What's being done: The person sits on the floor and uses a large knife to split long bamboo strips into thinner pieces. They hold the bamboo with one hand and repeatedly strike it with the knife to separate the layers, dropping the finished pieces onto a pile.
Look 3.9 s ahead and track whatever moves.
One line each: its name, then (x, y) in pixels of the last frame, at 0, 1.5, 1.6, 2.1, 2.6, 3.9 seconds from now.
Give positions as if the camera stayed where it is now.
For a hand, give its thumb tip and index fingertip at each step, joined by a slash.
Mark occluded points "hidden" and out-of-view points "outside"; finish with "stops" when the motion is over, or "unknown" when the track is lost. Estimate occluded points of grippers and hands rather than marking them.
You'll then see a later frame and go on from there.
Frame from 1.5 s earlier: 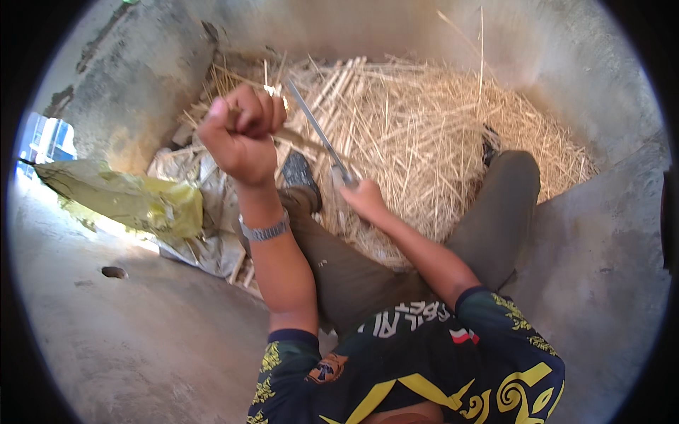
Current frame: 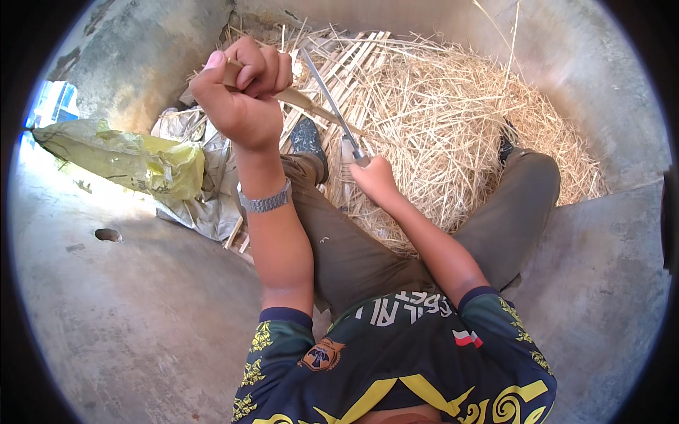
large knife with wooden handle: (342, 122) (330, 108) (330, 108) (321, 111) (328, 111) (348, 130)
long bamboo strip: (302, 102) (288, 103) (295, 111) (299, 109) (302, 109) (286, 105)
left hand: (210, 54)/(238, 85) (210, 61)/(236, 91) (213, 67)/(240, 100) (208, 78)/(229, 108) (209, 72)/(236, 103) (197, 71)/(223, 97)

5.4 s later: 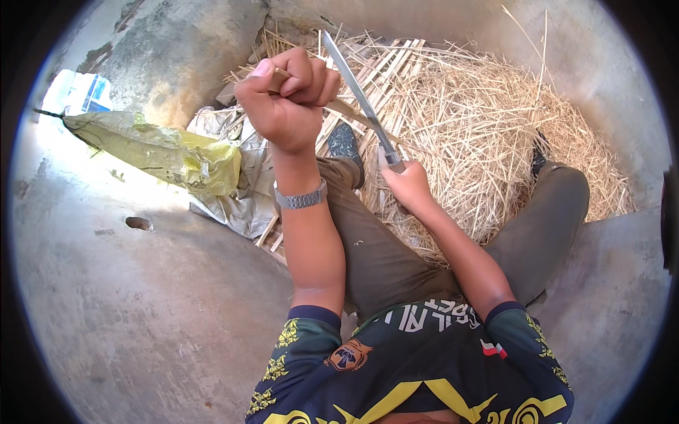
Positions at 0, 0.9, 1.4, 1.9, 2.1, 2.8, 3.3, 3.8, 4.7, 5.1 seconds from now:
large knife with wooden handle: (372, 118) (418, 94) (431, 93) (434, 93) (437, 91) (447, 100) (441, 93) (429, 90) (397, 153) (402, 150)
long bamboo strip: (342, 107) (340, 109) (343, 107) (345, 108) (348, 108) (370, 82) (352, 76) (337, 104) (329, 111) (332, 109)
left hand: (254, 65)/(280, 94) (257, 62)/(288, 94) (262, 60)/(291, 92) (266, 56)/(295, 90) (297, 47)/(331, 79) (446, 76)/(435, 78) (429, 56)/(421, 64) (333, 28)/(341, 38) (301, 38)/(302, 78) (306, 33)/(307, 76)
right hand: (385, 172)/(390, 182) (399, 159)/(421, 166) (403, 164)/(427, 171) (401, 163)/(426, 171) (404, 163)/(427, 170) (412, 170)/(440, 181) (409, 166)/(433, 175) (403, 168)/(425, 174) (414, 207)/(424, 219) (409, 209)/(422, 222)

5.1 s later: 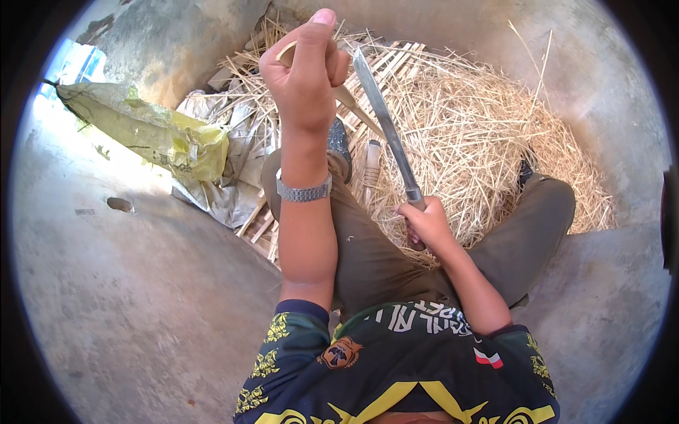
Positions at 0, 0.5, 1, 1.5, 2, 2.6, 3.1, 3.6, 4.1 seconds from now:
large knife with wooden handle: (397, 148) (388, 152) (390, 148) (388, 143) (400, 138) (384, 156) (396, 161) (403, 168) (394, 154)
long bamboo strip: (346, 98) (335, 97) (332, 93) (327, 104) (331, 99) (342, 100) (359, 99) stops
left hand: (332, 19)/(325, 61) (254, 24)/(294, 62) (269, 45)/(281, 35) (253, 53)/(253, 45) (263, 52)/(261, 42) (262, 51)/(265, 42) (301, 47)/(312, 39) (349, 46)/(364, 50) (307, 41)/(287, 27)
right hand: (399, 207)/(411, 221) (399, 210)/(408, 223) (398, 208)/(407, 223) (399, 206)/(406, 218) (403, 202)/(409, 216) (394, 202)/(399, 212) (399, 198)/(404, 209) stops

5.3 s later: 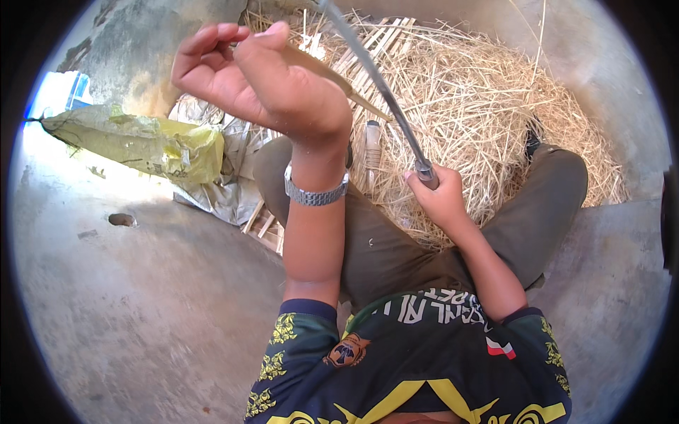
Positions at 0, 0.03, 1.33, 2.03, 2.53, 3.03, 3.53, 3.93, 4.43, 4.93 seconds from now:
large knife with wooden handle: (400, 117) (402, 114) (404, 145) (403, 143) (405, 145) (429, 103) (407, 148) (415, 105) (407, 135) (412, 84)
long bamboo strip: (336, 81) (338, 81) (357, 80) (339, 79) (331, 82) (318, 87) (319, 80) (315, 85) (322, 82) (332, 101)
left hand: (264, 35)/(219, 32) (265, 35)/(221, 31) (266, 17)/(250, 4) (253, 23)/(238, 15) (245, 25)/(232, 17) (226, 33)/(216, 27) (233, 28)/(229, 23) (238, 31)/(242, 27) (243, 19)/(251, 22) (251, 20)/(259, 23)
right hand: (409, 176)/(416, 189) (408, 177)/(414, 190) (408, 179)/(414, 188) (410, 173)/(417, 183) (408, 176)/(417, 184) (416, 150)/(420, 151) (415, 171)/(427, 164) (431, 145)/(445, 136) (420, 156)/(428, 152) (432, 133)/(440, 121)

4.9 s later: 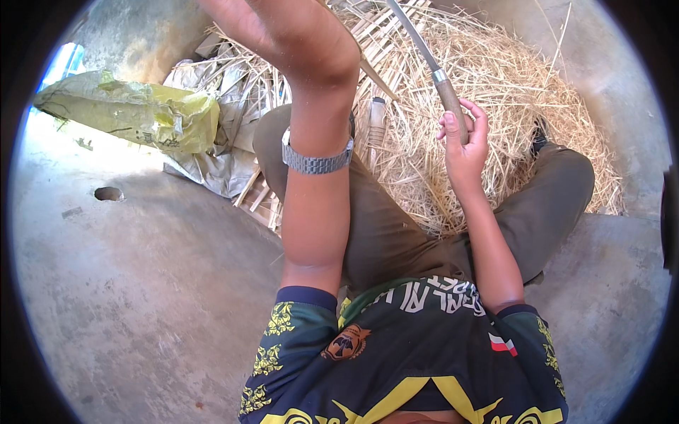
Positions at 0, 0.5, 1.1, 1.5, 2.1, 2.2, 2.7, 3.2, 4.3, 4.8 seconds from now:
large knife with wooden handle: (432, 64) (432, 108) (421, 124) (433, 80) (420, 87) (426, 80) (420, 117) (413, 86) (425, 92) (424, 97)
long bamboo strip: (364, 65) (361, 43) (360, 39) (355, 44) (352, 44) (355, 44) (356, 43) (359, 50) (330, 43) (328, 46)
left hand: outside outside outside outside outside outside outside outside outside (129, 17)/(195, 3)
right hand: (448, 116)/(456, 105) (444, 123)/(449, 120) (428, 142)/(434, 148) (445, 120)/(445, 125) (441, 125)/(442, 132) (442, 123)/(442, 128) (434, 132)/(439, 146) (435, 127)/(442, 125) (443, 123)/(451, 115) (439, 127)/(444, 117)

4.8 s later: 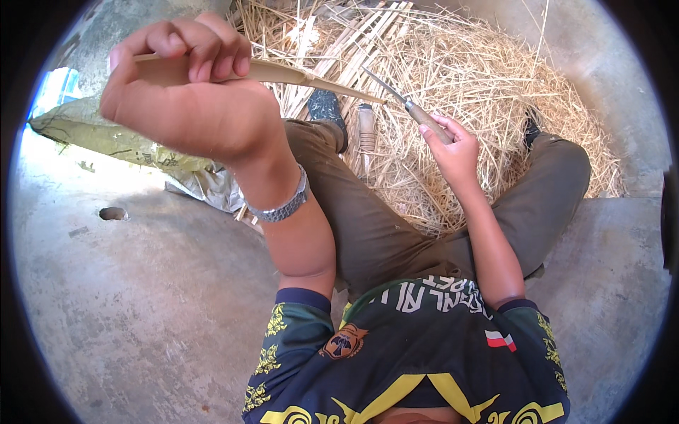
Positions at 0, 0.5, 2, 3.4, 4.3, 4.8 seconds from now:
large knife with wooden handle: (404, 101) (399, 94) (419, 103) (407, 124) (405, 135) (415, 130)
long bamboo strip: (284, 73) (276, 72) (292, 68) (285, 68) (307, 66) (290, 65)
left hand: (110, 71)/(163, 53) (107, 74)/(173, 50) (114, 58)/(193, 35) (112, 55)/(201, 26) (121, 26)/(217, 28) (106, 49)/(193, 41)
right hand: (422, 129)/(427, 118) (423, 126)/(429, 114) (412, 138)/(416, 144) (416, 147)/(424, 156) (411, 157)/(419, 166) (416, 154)/(422, 158)

